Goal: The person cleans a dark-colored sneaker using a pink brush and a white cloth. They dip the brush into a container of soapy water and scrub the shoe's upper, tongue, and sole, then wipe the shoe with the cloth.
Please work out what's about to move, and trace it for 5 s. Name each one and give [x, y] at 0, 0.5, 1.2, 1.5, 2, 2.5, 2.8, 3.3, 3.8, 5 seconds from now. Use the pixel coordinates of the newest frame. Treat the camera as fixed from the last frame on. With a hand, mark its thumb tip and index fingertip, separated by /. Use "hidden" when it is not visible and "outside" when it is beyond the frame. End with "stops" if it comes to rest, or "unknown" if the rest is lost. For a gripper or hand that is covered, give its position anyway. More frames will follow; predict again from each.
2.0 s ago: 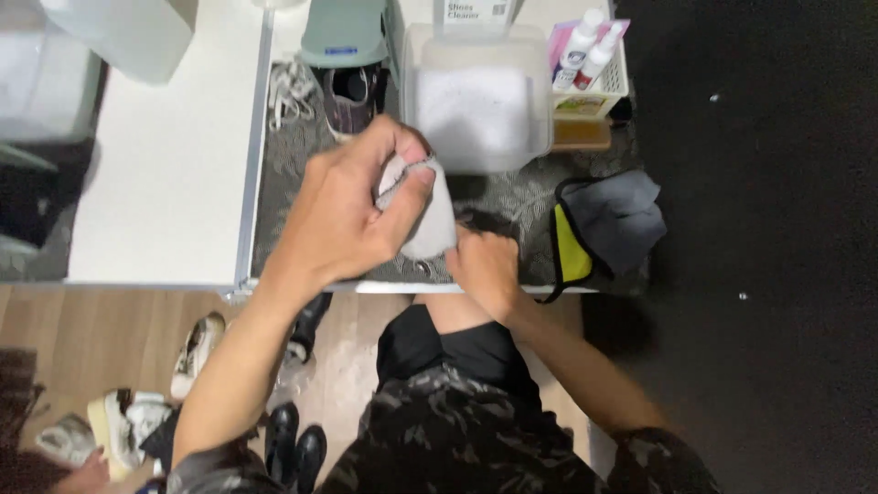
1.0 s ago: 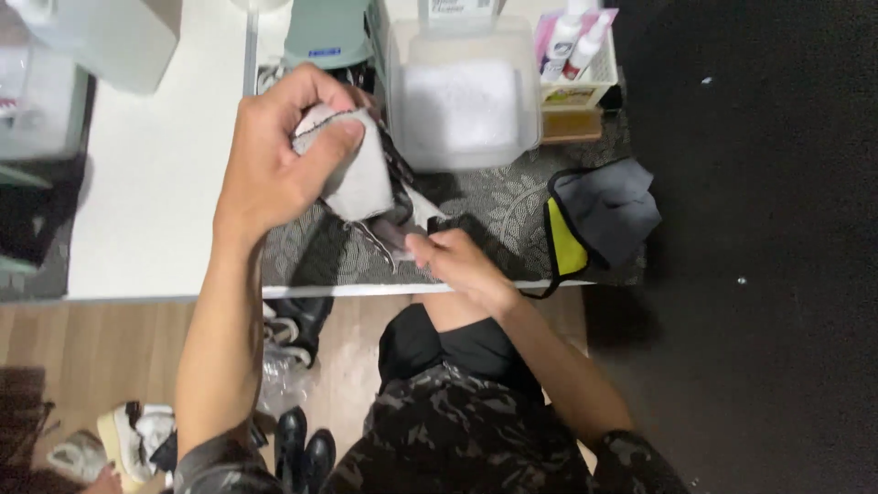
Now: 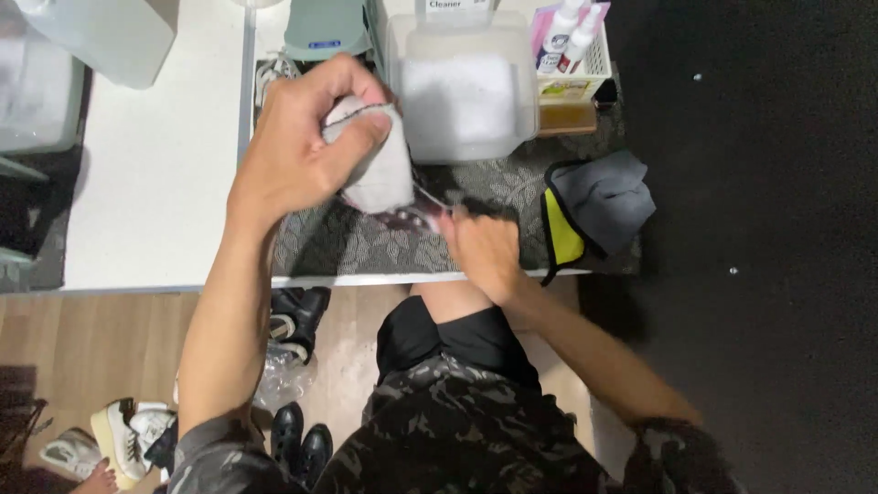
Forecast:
dark canvas sneaker with a white toe cap: [391, 185] [400, 200] [401, 191] [398, 182] [400, 196] [413, 200] [408, 232] [370, 247] [376, 254] [409, 239]
pink scrubbing brush: [444, 220] [440, 226] [432, 235] [438, 234] [425, 220] [430, 212] [426, 259] [421, 260] hidden [457, 239]
left hand: [378, 116]/[373, 118] [390, 124]/[385, 127] [386, 108]/[383, 115] [382, 113]/[376, 118] [384, 128]/[378, 134] [391, 169]/[384, 170] [375, 222]/[369, 219] [316, 269]/[311, 268] [329, 306]/[326, 307] [385, 245]/[378, 249]
right hand: [437, 220]/[459, 235] [429, 223]/[446, 247] [431, 229]/[449, 252] [439, 234]/[448, 250] [430, 226]/[449, 251] [436, 228]/[451, 236] [422, 250]/[434, 276] [427, 251]/[439, 277] [424, 266]/[432, 284] [458, 238]/[467, 245]

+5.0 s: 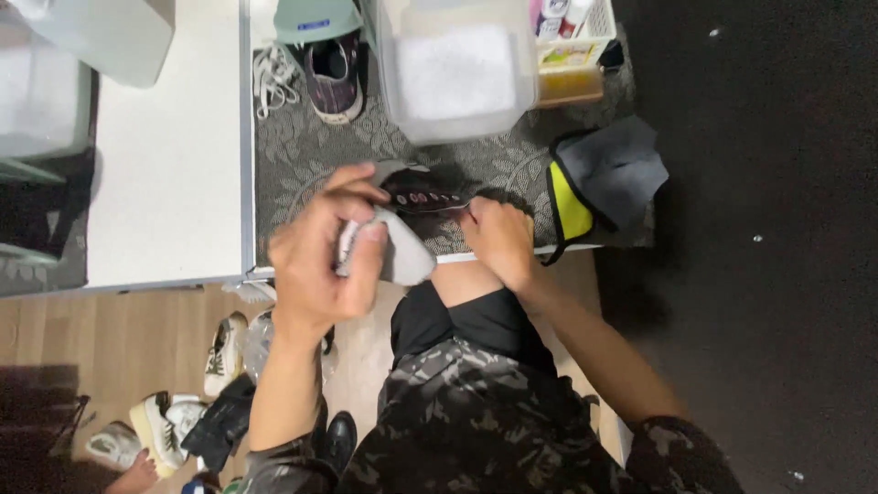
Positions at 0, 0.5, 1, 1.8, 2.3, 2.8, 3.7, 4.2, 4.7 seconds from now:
dark canvas sneaker with a white toe cap: [401, 209] [432, 181] [432, 186] [411, 215] [390, 228] [405, 215] [418, 228] [432, 198] [432, 192]
pink scrubbing brush: [462, 215] [457, 202] hidden hidden [458, 211] [475, 203] hidden hidden hidden
left hand: [375, 216]/[369, 220] [409, 179]/[406, 182] [407, 191]/[403, 195] [387, 229]/[380, 232] [334, 270]/[332, 267] [366, 241]/[361, 246] [388, 260]/[383, 263] [399, 207]/[392, 213] [400, 176]/[395, 182]
right hand: [463, 214]/[473, 221] [453, 213]/[475, 237] [461, 215]/[475, 227] [444, 233]/[457, 249] [452, 215]/[477, 235] [463, 216]/[470, 218] [450, 223]/[447, 233] [472, 212]/[482, 218] [472, 203]/[485, 207]

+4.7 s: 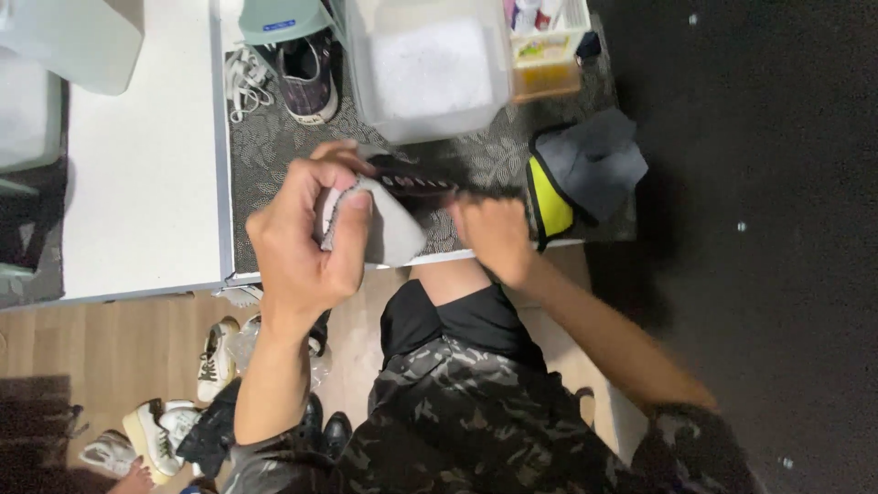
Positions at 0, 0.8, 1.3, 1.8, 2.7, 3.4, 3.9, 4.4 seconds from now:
dark canvas sneaker with a white toe cap: [395, 195] [368, 241] [372, 245] [354, 216] [371, 196] [392, 184] [396, 177] [400, 188]
pink scrubbing brush: hidden hidden [419, 255] [510, 177] [412, 91] [440, 67] [442, 50] [447, 51]
left hand: [360, 179]/[357, 186] [315, 291]/[317, 288] [340, 293]/[339, 293] [222, 219]/[233, 220] [379, 230]/[364, 203] [399, 186]/[393, 192] [426, 174]/[421, 176] [406, 178]/[407, 176]
right hand: [454, 201]/[468, 204] [431, 232]/[438, 239] [424, 254]/[426, 267] [518, 196]/[531, 212] [442, 80]/[442, 78] [470, 65]/[473, 68] [482, 60]/[469, 49] [497, 67]/[481, 55]

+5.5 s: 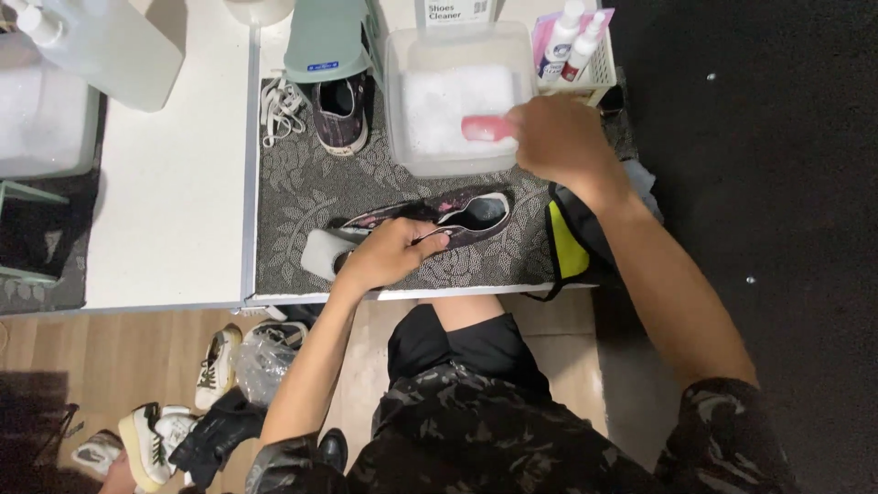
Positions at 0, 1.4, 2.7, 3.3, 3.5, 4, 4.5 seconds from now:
pink scrubbing brush: [490, 128] [437, 225] [448, 211] [427, 238] [423, 236] [430, 235] [402, 267]
left hand: [444, 240]/[444, 249] [420, 196]/[412, 210] [423, 193]/[439, 207] [420, 190]/[437, 208] [419, 188]/[441, 206] [422, 208]/[425, 224] [407, 229]/[414, 245]
right hand: [525, 143]/[520, 156] [442, 245]/[457, 251] [458, 229]/[464, 241] [449, 240]/[454, 253] [443, 240]/[447, 247] [446, 253]/[450, 266] [418, 278]/[418, 289]

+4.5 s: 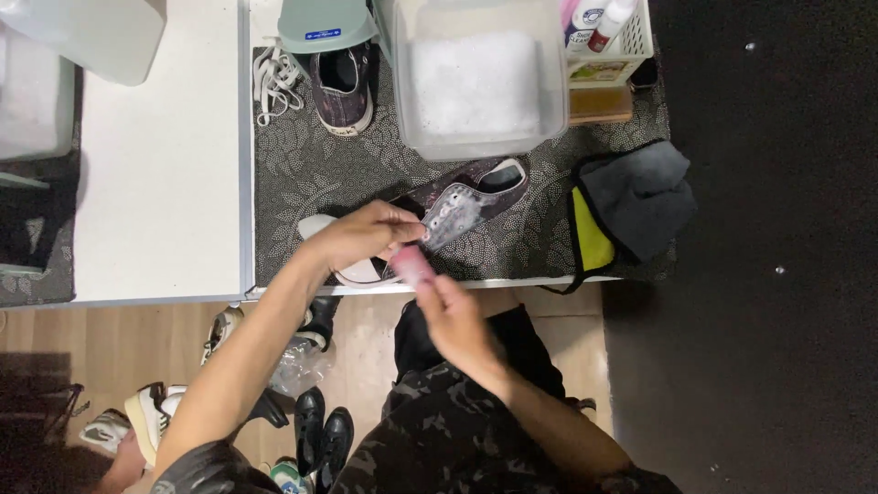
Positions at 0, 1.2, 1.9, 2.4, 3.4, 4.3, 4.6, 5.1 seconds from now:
pink scrubbing brush: [414, 268] [406, 265] [442, 246] [404, 273] [457, 232] [441, 241] stops
left hand: [420, 227]/[427, 244] [423, 233]/[429, 246] [411, 224]/[418, 240] [415, 225]/[418, 243] [413, 225]/[421, 243] [413, 228]/[417, 247] [433, 218]/[428, 244] [472, 197]/[479, 210]
right hand: [432, 280]/[431, 291] [440, 258]/[424, 260] [448, 257]/[449, 259] [421, 272]/[429, 272] [467, 236]/[470, 240] [467, 241]/[469, 243] [471, 239]/[476, 245] [466, 248]/[476, 241]

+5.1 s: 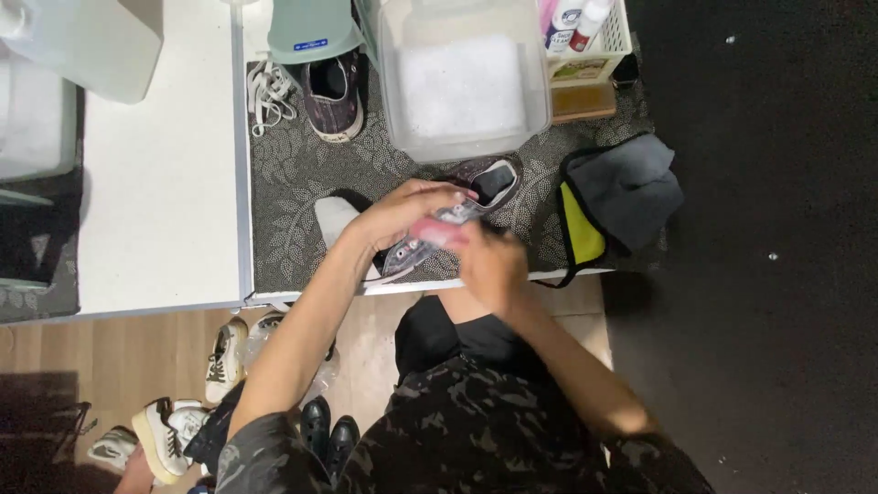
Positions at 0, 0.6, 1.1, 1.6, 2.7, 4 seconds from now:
pink scrubbing brush: [439, 233] [450, 224] [456, 192] [456, 211] [459, 219] [452, 241]
left hand: [460, 190]/[469, 203] [448, 192]/[456, 194] [434, 179]/[444, 203] [444, 185]/[452, 205] [432, 203]/[446, 210] [436, 204]/[448, 206]
right hand: [459, 242]/[468, 235] [455, 237]/[459, 252] [462, 211]/[456, 235] [461, 224]/[455, 244] [491, 229]/[484, 223] [481, 241]/[476, 246]

